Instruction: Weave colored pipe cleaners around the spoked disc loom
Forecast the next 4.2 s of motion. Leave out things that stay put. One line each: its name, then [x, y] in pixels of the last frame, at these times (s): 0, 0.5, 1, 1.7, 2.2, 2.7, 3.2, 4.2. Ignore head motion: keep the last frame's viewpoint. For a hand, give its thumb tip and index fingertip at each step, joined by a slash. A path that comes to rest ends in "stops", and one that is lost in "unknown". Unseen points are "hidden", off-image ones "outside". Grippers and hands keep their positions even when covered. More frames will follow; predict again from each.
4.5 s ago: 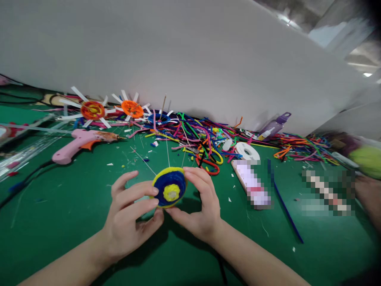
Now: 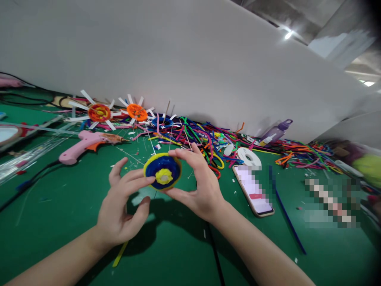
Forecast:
blue and yellow spoked disc loom: [163, 172] [163, 173] [165, 173] [172, 164] [187, 153] [182, 157] [174, 165] [170, 164]
right hand: [163, 189]/[172, 152] [167, 185]/[169, 157] [166, 186]/[170, 159] [174, 178]/[180, 146] [186, 168]/[202, 129] [182, 170]/[194, 132] [177, 175]/[185, 144] [182, 171]/[178, 178]

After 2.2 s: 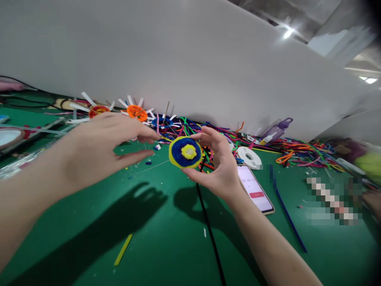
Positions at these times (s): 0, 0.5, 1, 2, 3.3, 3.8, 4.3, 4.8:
blue and yellow spoked disc loom: [186, 153] [181, 156] [174, 164] [170, 163] stops
left hand: [153, 150]/[154, 142] [167, 154]/[168, 146] [169, 163]/[179, 167] [173, 162]/[178, 163] [174, 163]/[179, 167] [171, 160]/[176, 164] [170, 161]/[176, 167] [167, 161]/[173, 165]
right hand: [185, 167]/[200, 129] [182, 169]/[192, 131] [176, 174]/[183, 143] [181, 170]/[177, 177] [183, 176]/[178, 181] [185, 171]/[182, 176] [184, 178]/[177, 184] [189, 185]/[178, 188]

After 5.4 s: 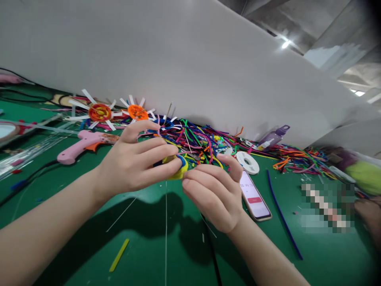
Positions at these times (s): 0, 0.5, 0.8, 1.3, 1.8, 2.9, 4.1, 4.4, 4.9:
blue and yellow spoked disc loom: [174, 165] [167, 164] [168, 175] [172, 184] [172, 184] [184, 171] [182, 159] [186, 161] [184, 158]
left hand: [173, 162]/[178, 167] [162, 163]/[168, 163] [162, 172]/[166, 176] [168, 180]/[171, 186] [167, 180]/[169, 185] [166, 155]/[163, 169] [174, 152]/[175, 152] [178, 153]/[173, 153] [177, 148]/[171, 150]
right hand: [192, 186]/[185, 189] [203, 163]/[196, 160] [202, 170]/[195, 162] [194, 184]/[190, 192] [195, 188]/[191, 197] [206, 174]/[202, 182] [197, 174]/[195, 177] [203, 177]/[197, 179] [199, 174]/[195, 174]

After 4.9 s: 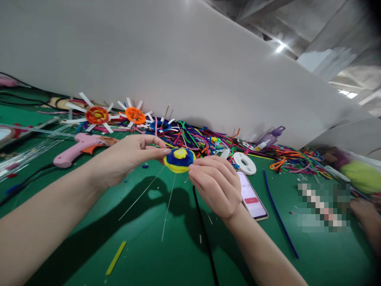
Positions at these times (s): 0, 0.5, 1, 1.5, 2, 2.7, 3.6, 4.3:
blue and yellow spoked disc loom: [179, 160] [179, 160] [169, 164] [168, 172] [172, 175] [174, 175] [175, 194] [187, 156]
left hand: [173, 151]/[167, 153] [173, 151]/[168, 152] [161, 151]/[159, 149] [165, 152]/[164, 155] [172, 157]/[175, 158] [175, 160]/[175, 157] [163, 141]/[164, 141] [168, 152]/[173, 149]
right hand: [193, 175]/[189, 175] [192, 175]/[188, 176] [208, 159]/[205, 156] [193, 178]/[189, 182] [193, 192]/[182, 194] [192, 195]/[184, 196] [189, 212]/[182, 223] [189, 158]/[190, 158]

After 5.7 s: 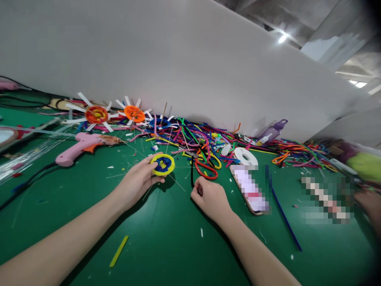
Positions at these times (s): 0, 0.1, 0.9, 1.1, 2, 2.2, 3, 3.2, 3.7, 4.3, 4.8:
blue and yellow spoked disc loom: [162, 164] [162, 164] [171, 189] [173, 189] [171, 174] [172, 173] [177, 173] [177, 173] [170, 178] [169, 176] [172, 177]
black pipe cleaner: [195, 193] [200, 194] [201, 191] [198, 192] [190, 180] [191, 178] [198, 181] stops
left hand: [161, 163]/[165, 156] [160, 163]/[165, 155] [175, 179]/[180, 175] [176, 178]/[180, 174] [166, 168]/[165, 162] [167, 168]/[169, 162] [170, 169]/[175, 164] [170, 170]/[175, 165] [167, 170]/[171, 164] [166, 168]/[173, 163] [166, 171]/[173, 164]
right hand: [197, 189]/[197, 191] [197, 185]/[197, 188] [196, 183]/[189, 176] [192, 184]/[186, 179] [186, 174]/[183, 168] [187, 172]/[184, 170] [192, 174]/[187, 172] [190, 175]/[185, 173] [190, 176]/[185, 176] [193, 175]/[191, 175] [191, 176]/[190, 176]

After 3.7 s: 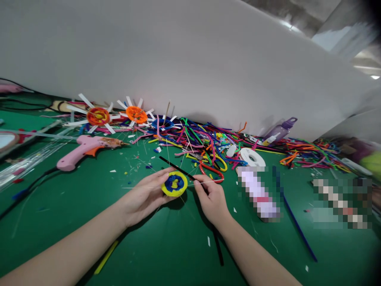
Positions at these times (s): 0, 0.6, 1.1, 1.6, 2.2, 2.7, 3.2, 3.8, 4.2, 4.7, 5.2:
left hand: [171, 176]/[175, 169] [170, 173]/[178, 168] [170, 177]/[177, 169] [174, 178]/[179, 171] [175, 181]/[180, 173] [171, 181]/[177, 169] [170, 176]/[175, 167] [172, 175]/[177, 175] [172, 175]/[179, 178] [172, 176]/[180, 172] [172, 175]/[176, 164]

